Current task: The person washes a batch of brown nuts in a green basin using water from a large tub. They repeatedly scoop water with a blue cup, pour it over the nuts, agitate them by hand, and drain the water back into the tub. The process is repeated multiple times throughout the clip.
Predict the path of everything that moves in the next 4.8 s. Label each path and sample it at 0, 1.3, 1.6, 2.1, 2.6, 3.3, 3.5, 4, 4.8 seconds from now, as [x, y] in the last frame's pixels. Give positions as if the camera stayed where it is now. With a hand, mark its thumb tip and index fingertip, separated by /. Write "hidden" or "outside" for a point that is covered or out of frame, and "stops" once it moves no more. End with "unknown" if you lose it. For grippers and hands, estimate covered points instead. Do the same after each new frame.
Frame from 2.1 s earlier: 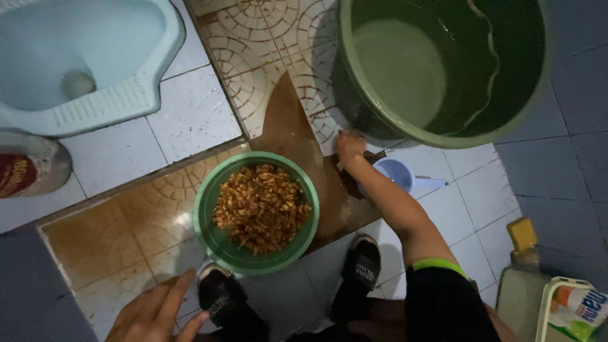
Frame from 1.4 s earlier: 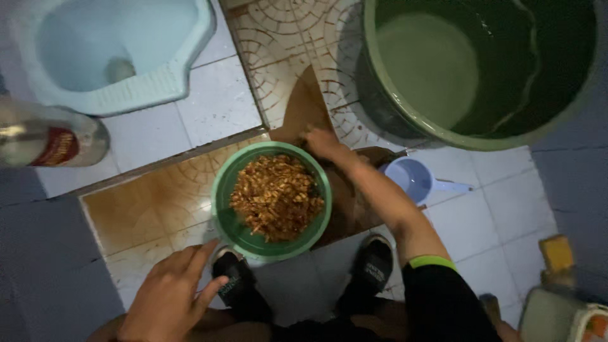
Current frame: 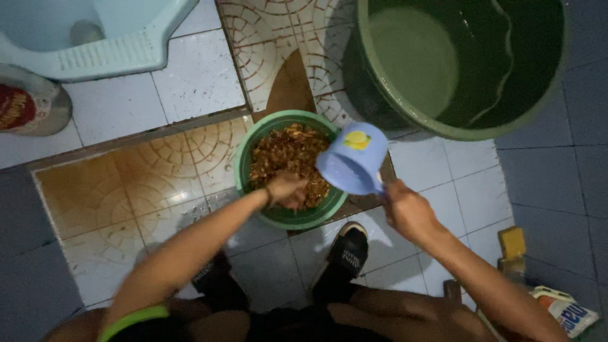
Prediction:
blue plastic scoop cup: [353, 160] [419, 54] [452, 29] [354, 126] [365, 153] [341, 119] [458, 32] [415, 79] [463, 78]
left hand: [305, 181]/[304, 190] [305, 172]/[298, 151] [310, 170]/[302, 168] [313, 178]/[307, 165] [328, 196]/[326, 169] [320, 197]/[315, 166] [316, 179]/[315, 166] [325, 191]/[310, 176] [324, 191]/[310, 179]
right hand: [387, 208]/[387, 188] [446, 82]/[452, 78] [479, 86]/[487, 74] [408, 167]/[405, 142] [396, 178]/[388, 159] [382, 192]/[361, 159] [467, 119]/[461, 89] [430, 90]/[430, 80] [516, 143]/[533, 130]

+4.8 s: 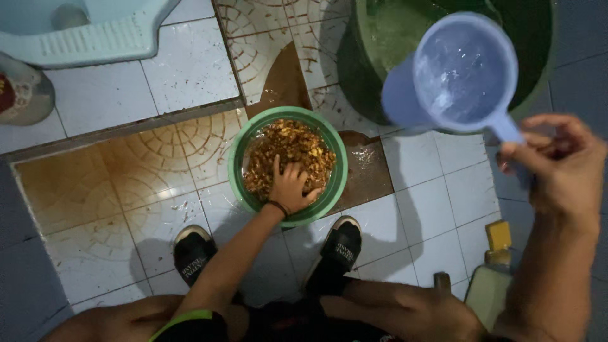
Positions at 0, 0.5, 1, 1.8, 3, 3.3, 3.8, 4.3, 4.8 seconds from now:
blue plastic scoop cup: [456, 76] [350, 161] [338, 163] [466, 52] [381, 139] [329, 164] [332, 175] [372, 163] [384, 169]
left hand: [317, 189]/[303, 177] [312, 182]/[299, 164] [311, 181]/[282, 146] [303, 169]/[300, 148] [313, 182]/[301, 163] [318, 194]/[308, 175] [312, 183]/[299, 158] [294, 162]/[282, 141] [291, 162]/[286, 152]
right hand: [507, 141]/[524, 128] [396, 184]/[399, 167] [387, 205]/[364, 178] [456, 76]/[456, 75] [464, 171]/[471, 155] [398, 182]/[405, 168] [381, 194]/[368, 174] [410, 189]/[409, 181] [364, 179]/[365, 176]

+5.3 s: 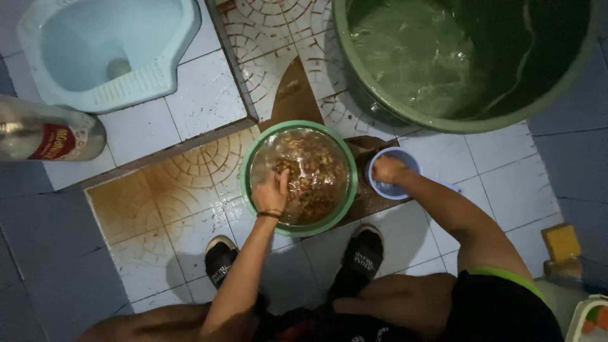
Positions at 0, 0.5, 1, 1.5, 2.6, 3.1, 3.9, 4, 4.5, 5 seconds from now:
green basin of nuts: [299, 179] [301, 176] [300, 174] [297, 178] [292, 173] [291, 170] [291, 164] [290, 163] [290, 161] [290, 157]
left hand: [288, 174]/[278, 178] [276, 207]/[249, 198] [273, 217]/[277, 221] [266, 218]/[267, 225] [258, 205]/[255, 217] [259, 201]/[256, 210] [260, 188]/[255, 194] [259, 185]/[255, 191] [260, 180]/[253, 186] [262, 173]/[250, 179]
right hand: [375, 174]/[376, 169] [394, 172]/[392, 169] [296, 190]/[276, 170] [299, 171]/[286, 144] [296, 167]/[289, 137] [294, 164]/[288, 136] [291, 160]/[286, 134] [291, 160]/[286, 133] [290, 154]/[287, 131] [287, 148]/[284, 127]

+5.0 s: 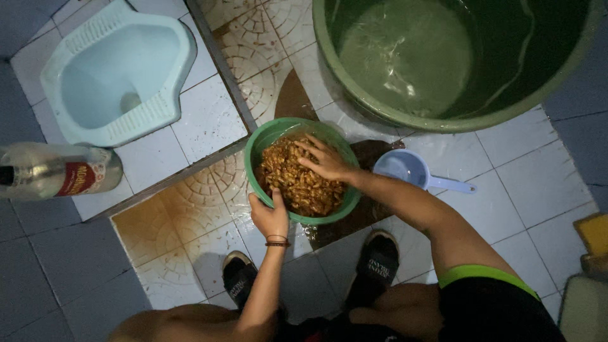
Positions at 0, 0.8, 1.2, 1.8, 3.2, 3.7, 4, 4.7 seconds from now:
green basin of nuts: [303, 171] [311, 161] [315, 158] [324, 154] [330, 145] stops
left hand: [276, 189]/[266, 196] [286, 167]/[273, 176] [292, 160]/[279, 170] [313, 154]/[295, 164] [347, 131]/[324, 134] [349, 126]/[326, 132] stops
right hand: [299, 162]/[296, 142] [305, 153]/[304, 136] [306, 150]/[304, 134] [309, 144]/[310, 133] [313, 135]/[307, 128] stops

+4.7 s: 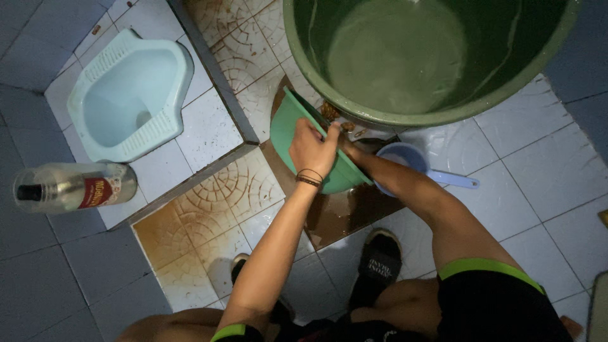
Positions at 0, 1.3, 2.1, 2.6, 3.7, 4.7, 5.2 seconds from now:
green basin of nuts: [313, 145] [297, 180] [288, 191] stops
handful of brown nuts: [330, 111] [330, 111] [310, 120] [263, 187] [266, 209] [272, 203] [257, 203]
left hand: [337, 123]/[315, 133] [260, 207]/[258, 221] [257, 205]/[239, 204] [282, 196]/[258, 176] [256, 191]/[271, 185] [261, 189]/[277, 190] [284, 200]/[280, 191]
right hand: [318, 132]/[312, 124] [297, 140]/[297, 132] [319, 131]/[312, 108] [286, 193]/[266, 170] [308, 181]/[302, 149] [273, 188]/[273, 185] [284, 188]/[290, 190]

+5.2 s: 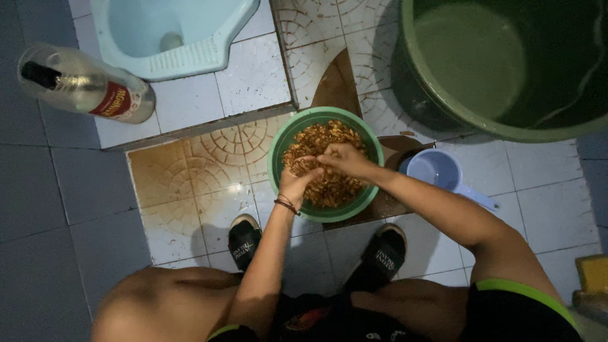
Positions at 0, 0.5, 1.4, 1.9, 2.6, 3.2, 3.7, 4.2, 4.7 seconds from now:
blue plastic scoop cup: [432, 173] [432, 173] [432, 173] [432, 173] [432, 173] [432, 173] [433, 157] [349, 41] outside
handful of brown nuts: [304, 166] [304, 165] [306, 169] [302, 162] [315, 167] [339, 161] [323, 124] [326, 80] [335, 56]
left hand: [322, 171]/[317, 161] [319, 170]/[309, 158] [286, 158]/[299, 157] [282, 155]/[300, 146] [296, 157]/[313, 151] [326, 149]/[338, 146] [315, 105]/[320, 107] [320, 56]/[328, 58] [332, 40]/[333, 40]
right hand: [321, 160]/[325, 164] [322, 165]/[323, 163] [325, 151]/[319, 156] [328, 178]/[321, 164] [323, 182]/[321, 168] [419, 153]/[434, 139] [450, 186]/[453, 192] [373, 90]/[381, 77] [375, 51]/[379, 39]

